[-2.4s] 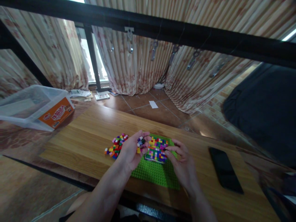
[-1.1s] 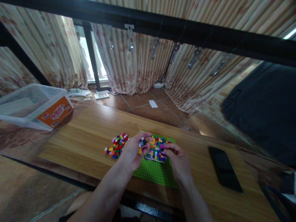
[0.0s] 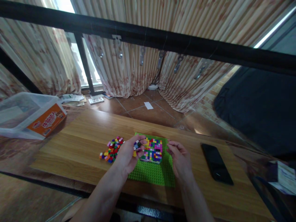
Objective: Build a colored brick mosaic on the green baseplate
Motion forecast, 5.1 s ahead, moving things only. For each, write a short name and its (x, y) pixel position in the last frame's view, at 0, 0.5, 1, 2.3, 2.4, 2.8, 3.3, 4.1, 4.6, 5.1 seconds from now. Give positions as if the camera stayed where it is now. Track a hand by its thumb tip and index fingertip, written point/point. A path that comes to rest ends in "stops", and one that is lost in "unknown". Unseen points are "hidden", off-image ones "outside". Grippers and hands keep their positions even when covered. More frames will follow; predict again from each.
small magenta brick: hidden (143, 150) (146, 153) (151, 148) (152, 148) (155, 149) (156, 148) hidden hidden hidden
small pink brick: hidden hidden hidden hidden hidden hidden hidden (146, 152) (157, 148) (167, 147)
left hand: (139, 136)/(144, 137) (137, 133)/(147, 136) (140, 132)/(153, 136) (133, 134)/(140, 135) (133, 134)/(140, 135) (132, 133)/(139, 135) (133, 134)/(140, 135) (139, 132)/(151, 137) (158, 145)/(155, 153) (154, 142)/(151, 149)
right hand: (167, 144)/(168, 144) (160, 150)/(157, 147) (149, 155)/(144, 152) (155, 150)/(152, 149) (155, 151)/(153, 149) (157, 151)/(155, 150) (156, 149)/(157, 149) (148, 154)/(146, 149) (158, 150)/(156, 149) (169, 147)/(168, 147)

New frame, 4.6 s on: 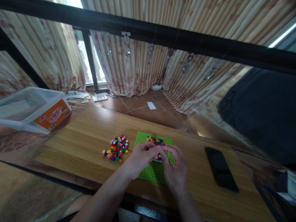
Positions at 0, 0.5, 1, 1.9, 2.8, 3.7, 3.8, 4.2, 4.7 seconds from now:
small pink brick: (161, 149) (171, 148) (167, 152) (164, 151) hidden hidden hidden hidden hidden
left hand: (163, 146)/(159, 154) (159, 143)/(156, 150) (153, 140)/(151, 145) (153, 139)/(150, 146) (159, 145)/(156, 152) (161, 148)/(158, 157) (159, 146)/(156, 157) (156, 142)/(152, 153) (155, 141)/(152, 153)
right hand: (162, 151)/(160, 150) (173, 149)/(173, 148) (167, 153)/(166, 152) (164, 153)/(166, 152) (163, 153)/(162, 147) (162, 154)/(160, 153) (164, 153)/(162, 153) (168, 151)/(166, 150) (162, 153)/(161, 152)

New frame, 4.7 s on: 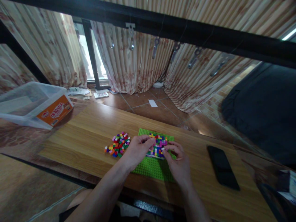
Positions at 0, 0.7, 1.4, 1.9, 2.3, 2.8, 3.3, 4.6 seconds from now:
handful of small colored bricks: hidden hidden hidden (150, 146) (154, 151) hidden hidden hidden
left hand: (158, 138)/(155, 150) (157, 138)/(154, 149) (157, 139)/(155, 150) (154, 131)/(158, 144) (160, 136)/(162, 151) (166, 145)/(161, 156) (167, 147)/(160, 155) (155, 135)/(152, 144)
right hand: (164, 150)/(163, 150) (167, 146)/(167, 144) (164, 146)/(166, 144) (173, 144)/(169, 143) (158, 154)/(154, 147) (163, 150)/(160, 148) (166, 150)/(161, 150) (162, 149)/(160, 148)

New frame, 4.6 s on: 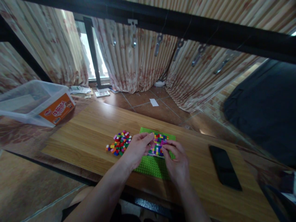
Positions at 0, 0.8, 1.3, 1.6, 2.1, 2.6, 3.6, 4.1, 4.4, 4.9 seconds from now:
left hand: (156, 134)/(154, 142) (157, 135)/(155, 144) (162, 136)/(157, 148) (166, 142)/(163, 153) (165, 143)/(164, 154) (153, 132)/(155, 139) (161, 146)/(158, 159) stops
right hand: (164, 148)/(161, 147) (163, 146)/(166, 146) (173, 146)/(171, 144) (164, 149)/(161, 146) (165, 148)/(162, 146) (166, 148)/(164, 146) (165, 146)/(164, 146) (163, 146)/(163, 146) stops

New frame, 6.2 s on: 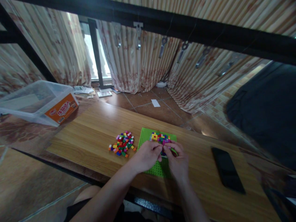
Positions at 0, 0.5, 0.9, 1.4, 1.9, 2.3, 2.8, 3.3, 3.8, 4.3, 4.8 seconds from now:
small dark green brick: hidden hidden hidden hidden (153, 146) (157, 150) (158, 149) (160, 144) (162, 140) (160, 141) hidden
left hand: (162, 147)/(161, 160) (162, 147)/(162, 159) (161, 141)/(159, 154) (163, 146)/(161, 159) (158, 131)/(162, 142) (160, 132)/(165, 147) (161, 133)/(165, 150) (159, 139)/(158, 148) (160, 142)/(163, 148) (161, 145)/(165, 149) (159, 145)/(164, 153)
right hand: (165, 146)/(164, 146) (172, 146)/(167, 145) (169, 146)/(169, 144) (165, 144)/(166, 141) (175, 142)/(172, 140) (160, 152)/(156, 148) (161, 152)/(158, 151) (175, 143)/(175, 141) (167, 144)/(160, 140) (164, 143)/(160, 135) (167, 140)/(167, 137)

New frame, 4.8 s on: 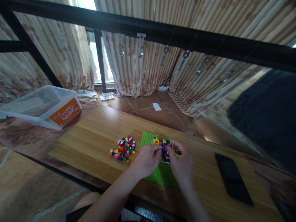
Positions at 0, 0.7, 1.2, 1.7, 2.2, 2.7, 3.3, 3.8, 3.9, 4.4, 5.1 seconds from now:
small white brick: hidden hidden hidden hidden (150, 147) (155, 151) (159, 149) (166, 148) (165, 149) (164, 150) hidden
left hand: (161, 151)/(166, 159) (161, 151)/(167, 155) (161, 151)/(167, 155) (162, 150)/(165, 157) (144, 131)/(156, 136) (144, 129)/(161, 135) (145, 130)/(160, 135) (159, 145)/(160, 152) (160, 147)/(162, 154) (161, 151)/(167, 159) (161, 151)/(167, 155)
right hand: (169, 146)/(169, 142) (166, 146)/(168, 141) (165, 146)/(168, 141) (165, 146)/(168, 141) (176, 146)/(175, 144) (157, 154)/(153, 150) (160, 152)/(157, 151) (168, 150)/(166, 149) (166, 150)/(164, 149) (165, 151)/(161, 147) (167, 148)/(167, 147)

